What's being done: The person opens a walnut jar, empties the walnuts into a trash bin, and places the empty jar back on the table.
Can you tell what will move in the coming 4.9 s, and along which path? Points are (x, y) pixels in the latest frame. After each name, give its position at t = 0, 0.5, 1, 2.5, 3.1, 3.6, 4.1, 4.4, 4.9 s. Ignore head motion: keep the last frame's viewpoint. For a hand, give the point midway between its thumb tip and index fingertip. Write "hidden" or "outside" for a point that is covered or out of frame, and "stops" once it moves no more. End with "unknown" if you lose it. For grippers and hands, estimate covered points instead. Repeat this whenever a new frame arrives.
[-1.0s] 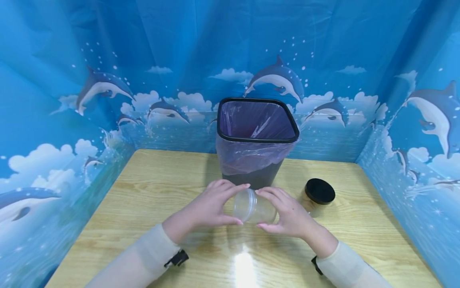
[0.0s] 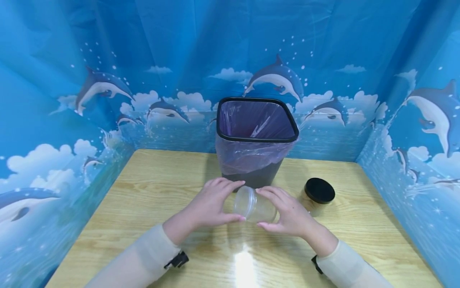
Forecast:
small clear plastic jar: (262, 207) (261, 207) (260, 207) (259, 209) (258, 209) (255, 210) (246, 208) (242, 208) (230, 206)
translucent white lid: (244, 202) (244, 201) (243, 202) (242, 205) (241, 206) (239, 206) (232, 206) (229, 205) (221, 202)
left hand: (245, 199) (243, 200) (243, 201) (243, 205) (242, 206) (241, 207) (236, 206) (232, 205) (223, 202)
right hand: (256, 208) (256, 208) (255, 208) (254, 209) (253, 211) (254, 211) (257, 209) (262, 207) (271, 205)

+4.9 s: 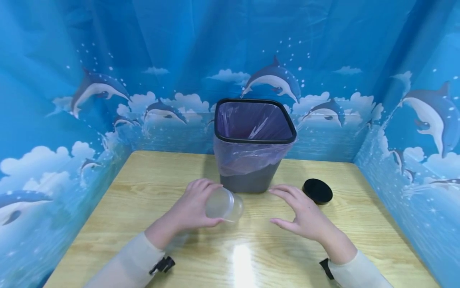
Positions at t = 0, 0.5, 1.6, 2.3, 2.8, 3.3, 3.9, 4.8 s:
small clear plastic jar: (229, 207) (220, 207) (200, 201) (197, 199) (196, 198) (196, 198) (193, 195) (193, 195)
translucent white lid: (219, 204) (215, 202) (199, 192) (196, 191) (195, 190) stops
left hand: (221, 203) (217, 201) (201, 192) (197, 190) (196, 188) (198, 187) (205, 191) (217, 198)
right hand: (269, 206) (284, 200) (305, 191) (315, 184) (319, 184) (324, 184) (328, 186) (324, 193)

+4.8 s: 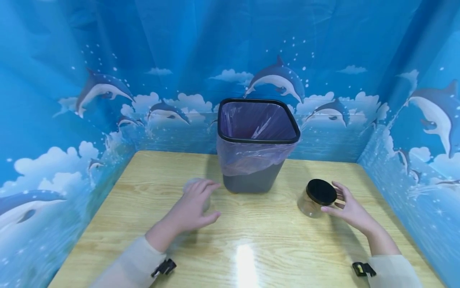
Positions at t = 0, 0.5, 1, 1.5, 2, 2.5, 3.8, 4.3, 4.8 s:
clear jar of walnuts: (313, 203) (314, 203) (314, 204) (313, 204) (314, 207) (315, 208) (305, 209) (299, 211) (294, 213)
black jar lid: (321, 192) (321, 192) (322, 192) (320, 193) (321, 194) (324, 195) (313, 196) (304, 197) (297, 199)
right hand: (328, 194) (325, 197) (322, 196) (321, 196) (322, 198) (324, 199) (313, 199) (305, 199) (298, 201)

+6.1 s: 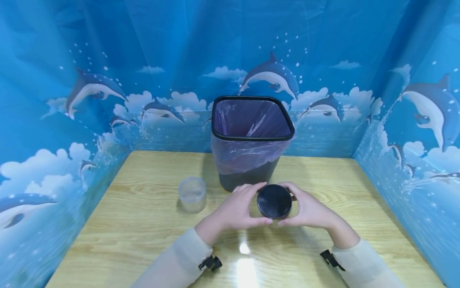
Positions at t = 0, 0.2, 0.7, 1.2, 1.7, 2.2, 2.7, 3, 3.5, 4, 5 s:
black jar lid: (274, 202) (272, 203) (269, 203) (267, 199) (262, 195) (258, 188) (255, 188) (254, 191) (257, 192) (252, 195) (250, 193)
left hand: (268, 201) (268, 203) (266, 204) (263, 201) (260, 197) (256, 192) (254, 192) (252, 194) (254, 194) (253, 197) (251, 193)
right hand: (275, 205) (273, 206) (272, 206) (271, 202) (273, 198) (274, 198) (271, 198) (270, 199) (273, 200) (270, 201) (267, 201)

